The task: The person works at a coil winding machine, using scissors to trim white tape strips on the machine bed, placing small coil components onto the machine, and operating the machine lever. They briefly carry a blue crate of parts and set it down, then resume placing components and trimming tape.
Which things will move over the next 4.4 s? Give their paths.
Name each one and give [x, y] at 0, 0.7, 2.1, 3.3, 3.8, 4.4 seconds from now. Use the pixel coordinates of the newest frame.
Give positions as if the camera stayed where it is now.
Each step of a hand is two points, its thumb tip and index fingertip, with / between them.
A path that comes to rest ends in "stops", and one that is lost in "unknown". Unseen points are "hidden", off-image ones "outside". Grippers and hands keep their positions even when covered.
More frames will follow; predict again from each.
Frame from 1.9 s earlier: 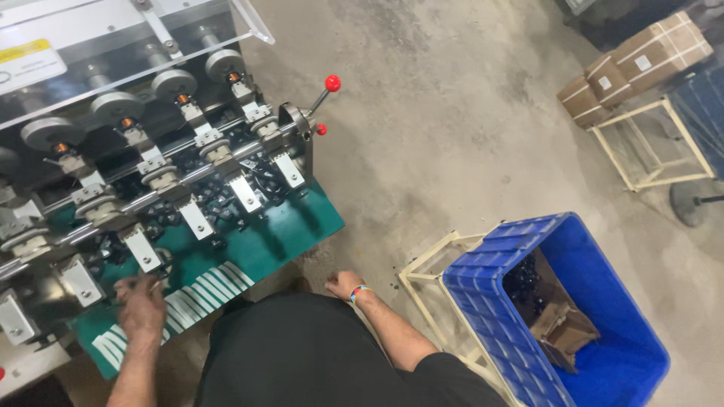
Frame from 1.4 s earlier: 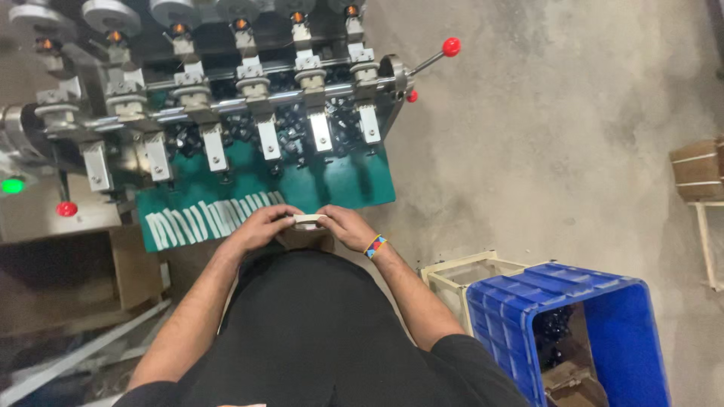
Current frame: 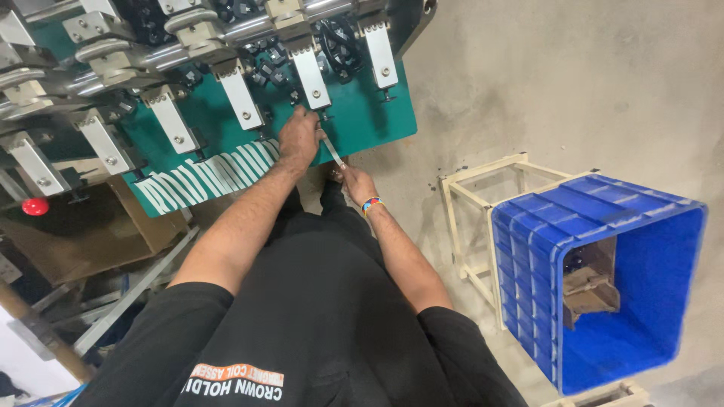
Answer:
masking tape roll: [345, 173] [336, 185] [334, 190] [317, 188] [325, 187] [314, 178]
white tape strip: hidden hidden hidden hidden [311, 166] [301, 149]
left hand: [335, 124]/[328, 110] [343, 170]/[329, 160] [346, 188]/[328, 167] [328, 159]/[309, 149] [320, 143]/[304, 136] [313, 154]/[295, 133]
right hand: [332, 148]/[327, 168] [318, 179]/[319, 180] [308, 198]/[313, 185] [300, 183]/[312, 198] [315, 168]/[308, 186] [295, 174]/[303, 185]

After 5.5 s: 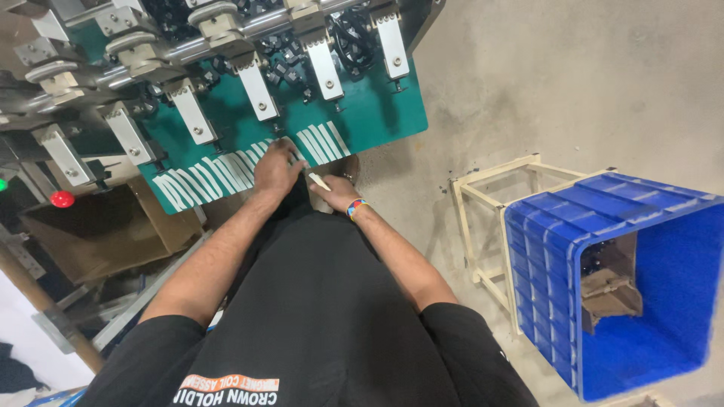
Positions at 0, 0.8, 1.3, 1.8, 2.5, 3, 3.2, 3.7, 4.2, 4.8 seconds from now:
masking tape roll: [320, 182] [322, 175] [364, 187] [226, 107] [220, 107] [220, 107] [220, 107] [220, 107] [220, 107] hidden
left hand: [319, 152]/[304, 134] [307, 126]/[299, 110] [258, 203]/[249, 206] [271, 260]/[272, 256] [281, 238]/[281, 233] [309, 195]/[310, 188] [305, 197]/[306, 191] [280, 201]/[284, 194] [283, 204]/[288, 198] [369, 225]/[373, 217]
right hand: [294, 176]/[304, 177] [306, 156]/[302, 177] [340, 193]/[350, 185] [226, 173]/[201, 141] [428, 233]/[438, 233] [407, 223]/[412, 219] [402, 213]/[405, 211] [375, 239]/[376, 239] [380, 266]/[381, 266] [420, 304]/[415, 304]

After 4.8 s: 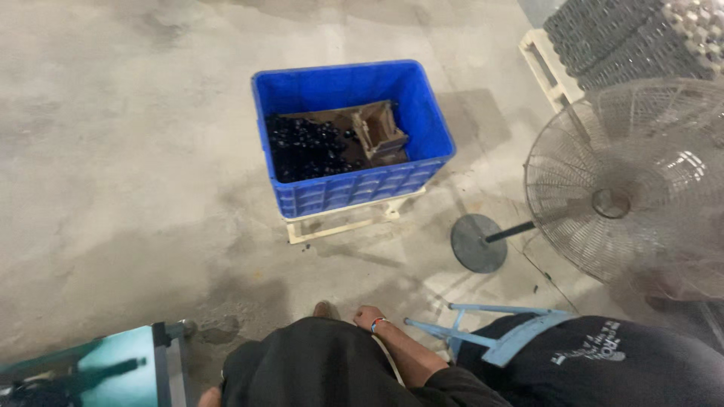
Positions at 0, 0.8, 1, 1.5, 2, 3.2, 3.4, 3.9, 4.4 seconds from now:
small open cardboard box: [379, 130] [379, 130] [379, 130] [378, 131] [378, 135] [379, 138] [380, 141] [378, 139] [351, 144]
left hand: [245, 378]/[245, 370] [273, 123]/[254, 116] [284, 120]/[257, 105] [273, 127]/[258, 131] [270, 123]/[255, 127] [269, 129]/[256, 136] [269, 128]/[256, 134] [270, 118]/[256, 123] [272, 104]/[258, 106]
right hand: [349, 314]/[353, 317] [398, 258]/[398, 264] [424, 189]/[427, 193] [377, 111]/[400, 107] [385, 117]/[397, 105] [359, 118]/[390, 108] [363, 122]/[389, 112] [369, 128]/[385, 103] [341, 117]/[341, 130]

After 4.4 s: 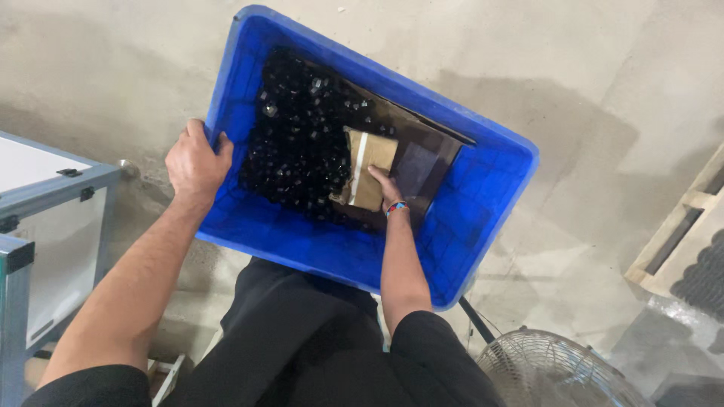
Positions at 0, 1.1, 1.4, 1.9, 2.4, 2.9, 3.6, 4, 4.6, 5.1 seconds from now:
small open cardboard box: [365, 170] [323, 137] [319, 135] [294, 144] [296, 132] [290, 133] [349, 150] stops
left hand: [234, 114]/[204, 106] [227, 133]/[211, 116] [225, 128]/[211, 113] [223, 121]/[207, 103] [223, 112]/[204, 101] [214, 104]/[198, 97] [230, 106]/[207, 102] [227, 119]/[206, 121] [137, 255]/[154, 253] [124, 389]/[142, 393]
right hand: [361, 154]/[360, 152] [316, 127]/[315, 123] [309, 126]/[315, 118] [286, 128]/[284, 122] [286, 119]/[275, 118] [314, 115]/[286, 108] [377, 139]/[363, 141] [370, 177]/[365, 181] [307, 244]/[308, 231] [239, 269]/[251, 266]

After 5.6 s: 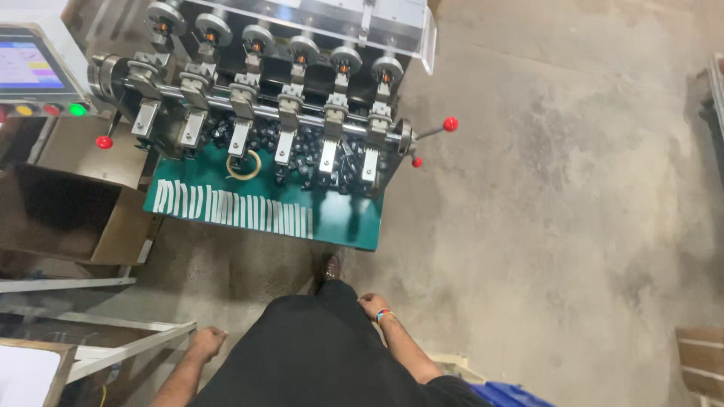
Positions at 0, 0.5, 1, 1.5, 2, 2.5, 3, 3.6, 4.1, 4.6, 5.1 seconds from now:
black-handled scissors: [350, 162] [350, 162] [350, 162] [350, 162] [350, 162] [350, 162] [350, 162] [350, 162] [342, 147] [323, 193] [270, 214]
rotating shaft with six coil holders: [266, 113] [266, 113] [266, 113] [266, 113] [245, 116] [241, 121] [240, 105] stops
left hand: [240, 322]/[235, 332] [265, 272]/[257, 277] [203, 229]/[189, 249] [97, 112]/[109, 138] [107, 105]/[127, 132] [118, 114]/[132, 132] [57, 94]/[107, 111] [180, 246]/[175, 270] [188, 215]/[184, 236] [170, 189]/[175, 216] [188, 227]/[184, 237]
right hand: [348, 291]/[350, 292] [371, 262]/[369, 267] [397, 248]/[395, 252] [482, 98]/[475, 105] [448, 125]/[467, 131] [456, 138]/[473, 154] [400, 117]/[395, 125] [332, 187]/[339, 186] [342, 151]/[351, 145] [302, 181]/[318, 172] [256, 215]/[269, 200]

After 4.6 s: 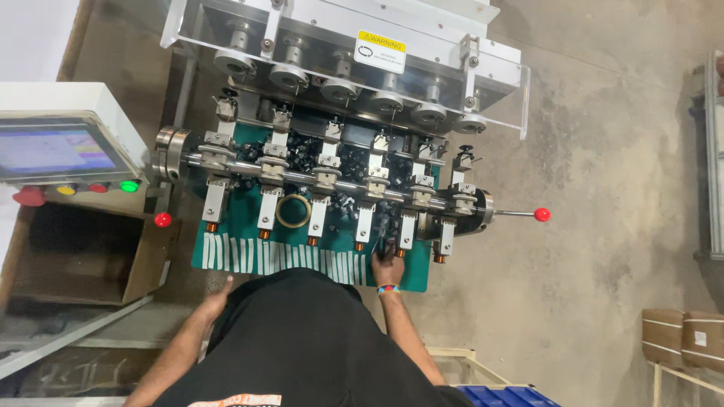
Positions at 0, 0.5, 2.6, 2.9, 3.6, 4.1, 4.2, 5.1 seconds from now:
black-handled scissors: [385, 243] [331, 266] [309, 275] [332, 286] [556, 214] [495, 202] [494, 199] [461, 195]
left hand: [239, 259]/[236, 276] [259, 296]/[250, 301] unknown
right hand: [372, 241]/[389, 232] [326, 277]/[337, 260] [304, 287]/[309, 262] [331, 299]/[336, 280] [547, 237]/[565, 204] [498, 210]/[494, 187] [498, 207]/[494, 186] [469, 204]/[463, 181]

